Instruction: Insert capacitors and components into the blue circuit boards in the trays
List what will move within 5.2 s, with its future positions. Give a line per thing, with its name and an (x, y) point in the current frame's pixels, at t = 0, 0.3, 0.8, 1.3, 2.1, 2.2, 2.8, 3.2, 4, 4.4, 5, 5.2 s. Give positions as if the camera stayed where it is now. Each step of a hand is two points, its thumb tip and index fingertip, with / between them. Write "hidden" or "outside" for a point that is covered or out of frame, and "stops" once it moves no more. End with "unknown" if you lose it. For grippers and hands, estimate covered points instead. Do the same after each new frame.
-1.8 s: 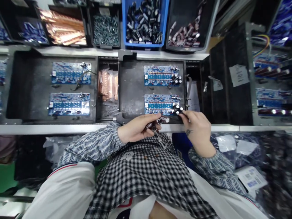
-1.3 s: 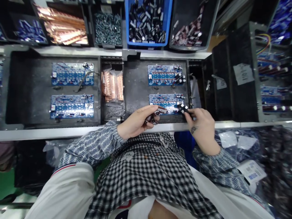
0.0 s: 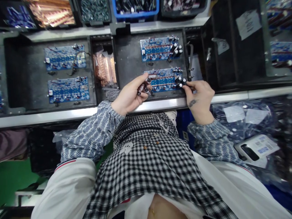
handful of brown capacitors: (145, 87) (144, 87) (145, 86) (141, 92) (134, 76) (133, 72) (147, 84) (150, 82) (154, 86) (155, 86) (155, 92) (161, 101)
brown capacitor: hidden hidden hidden (154, 70) (147, 58) stops
brown capacitor: hidden hidden hidden hidden hidden hidden hidden hidden (161, 57) (166, 53) stops
left hand: (148, 73)/(148, 69) (149, 73)/(148, 73) (147, 70)/(150, 74) (145, 77)/(148, 81) (145, 67)/(142, 73) (146, 67)/(142, 73) (150, 80)/(153, 69) (153, 68)/(157, 70) (156, 72)/(157, 72) (157, 75)/(158, 77) (164, 70)/(159, 83) (173, 95)/(166, 93)
right hand: (183, 85)/(183, 87) (184, 86)/(185, 86) (184, 86)/(179, 88) (150, 70)/(146, 71) (144, 58)/(143, 59) (142, 58)/(141, 57) (157, 53)/(155, 55) (158, 56)/(156, 56) (160, 59)/(159, 63) (163, 51)/(163, 57) (157, 80)/(153, 70) (170, 86)/(167, 84)

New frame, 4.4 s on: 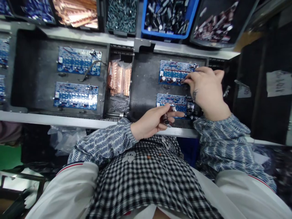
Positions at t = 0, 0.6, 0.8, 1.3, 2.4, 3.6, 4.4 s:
handful of brown capacitors: (167, 117) (167, 125) (170, 135) (178, 138) (170, 132) hidden hidden
left hand: (172, 106)/(173, 111) (181, 108)/(173, 118) (184, 134)/(178, 128) (175, 135)/(178, 134) (168, 133)/(173, 133) (107, 119)/(107, 110) (140, 124)/(144, 120)
right hand: (182, 78)/(180, 82) (172, 114)/(170, 103) (182, 119)/(179, 116) (182, 115)/(178, 114) (173, 114)/(168, 113) (160, 111)/(159, 111) (137, 127)/(139, 110)

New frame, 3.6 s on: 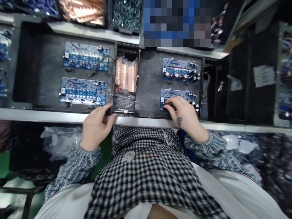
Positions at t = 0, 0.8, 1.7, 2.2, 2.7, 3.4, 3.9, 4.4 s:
black tray with two blue circuit boards: (63, 67) (63, 67) (114, 84) (117, 82) (150, 92) (172, 86) stops
left hand: (115, 114)/(113, 105) (148, 117)/(151, 114) outside unknown
right hand: (165, 105)/(164, 105) (149, 118)/(149, 102) (145, 117)/(146, 118) (154, 116)/(155, 117) (186, 117)/(185, 121) (202, 74)/(199, 71) (202, 65)/(200, 67) (194, 64)/(196, 67)

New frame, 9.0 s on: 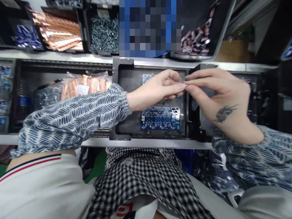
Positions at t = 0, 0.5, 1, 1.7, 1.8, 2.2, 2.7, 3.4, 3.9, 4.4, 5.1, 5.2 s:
bunch of copper strips: hidden hidden hidden hidden hidden hidden hidden hidden hidden (93, 18) (171, 90) (170, 88)
left hand: (185, 89)/(181, 86) (120, 39)/(114, 34) (172, 50)/(167, 53) (175, 88)/(169, 93) (154, 54)/(149, 57) (115, 30)/(106, 31) (156, 73)/(156, 66) (106, 50)/(103, 44) unknown
right hand: (188, 86)/(182, 88) (182, 112)/(182, 117) (181, 112)/(182, 117) (181, 88)/(177, 89) (184, 80)/(182, 82) (180, 80)/(181, 80) (179, 79)/(180, 81) (184, 96)/(183, 96) (185, 111)/(183, 113) (182, 110)/(180, 113) (181, 112)/(179, 115) (181, 112)/(180, 110)

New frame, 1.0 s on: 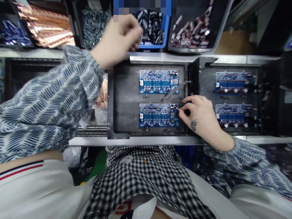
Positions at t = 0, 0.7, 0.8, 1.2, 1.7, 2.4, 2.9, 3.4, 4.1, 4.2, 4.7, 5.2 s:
bunch of copper strips: hidden hidden hidden hidden hidden hidden hidden (82, 10) (169, 87) (167, 85) (150, 41) (147, 37)
left hand: (168, 43)/(163, 47) (173, 84)/(166, 89) (150, 49)/(145, 52) (108, 24)/(98, 25) (152, 68)/(152, 62) (99, 46)/(96, 39) unknown
right hand: (179, 109)/(181, 114) (178, 84)/(175, 85) (182, 76)/(180, 78) (179, 75)/(179, 75) (177, 74)/(178, 76) (182, 92)/(181, 92) (184, 108)/(181, 109) (181, 107)/(178, 110) (179, 109)/(177, 111) (179, 108)/(178, 107) (165, 77)/(160, 79) (162, 79)/(158, 83)

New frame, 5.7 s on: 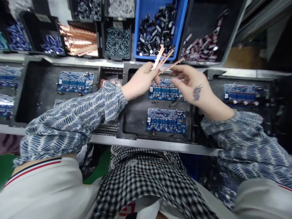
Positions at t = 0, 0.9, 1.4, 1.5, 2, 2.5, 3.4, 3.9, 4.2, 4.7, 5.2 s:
bunch of copper strips: (164, 60) (154, 64) (154, 66) (152, 65) (166, 57) (154, 88) (153, 96) (163, 106) hidden hidden hidden
copper strip: (172, 66) (163, 93) (163, 93) (163, 93) (168, 93) stops
copper strip: hidden hidden hidden hidden hidden hidden hidden (166, 105) (166, 120) (166, 125) (166, 124)
thin grey metal bar: (181, 99) (181, 99) (181, 99) (181, 99) (181, 99) (181, 99) (181, 99) (181, 99) (181, 99) (181, 99) (189, 95)
left hand: (159, 67)/(161, 73) (152, 70)/(155, 72) (156, 69)/(162, 71) (155, 69)/(162, 70) (168, 64)/(172, 61) (149, 91)/(148, 97) (145, 99)/(150, 98) (157, 108)/(161, 113) (105, 52)/(106, 47) (157, 54)/(157, 29) (161, 42)/(157, 23)
right hand: (169, 80)/(163, 72) (165, 94)/(159, 96) (165, 93)/(160, 96) (165, 93)/(160, 95) (166, 79)/(162, 69) (177, 123)/(171, 121) (176, 122)/(170, 120) (166, 118)/(155, 116) (178, 122)/(170, 124) (177, 127)/(170, 127) (173, 108)/(170, 106)

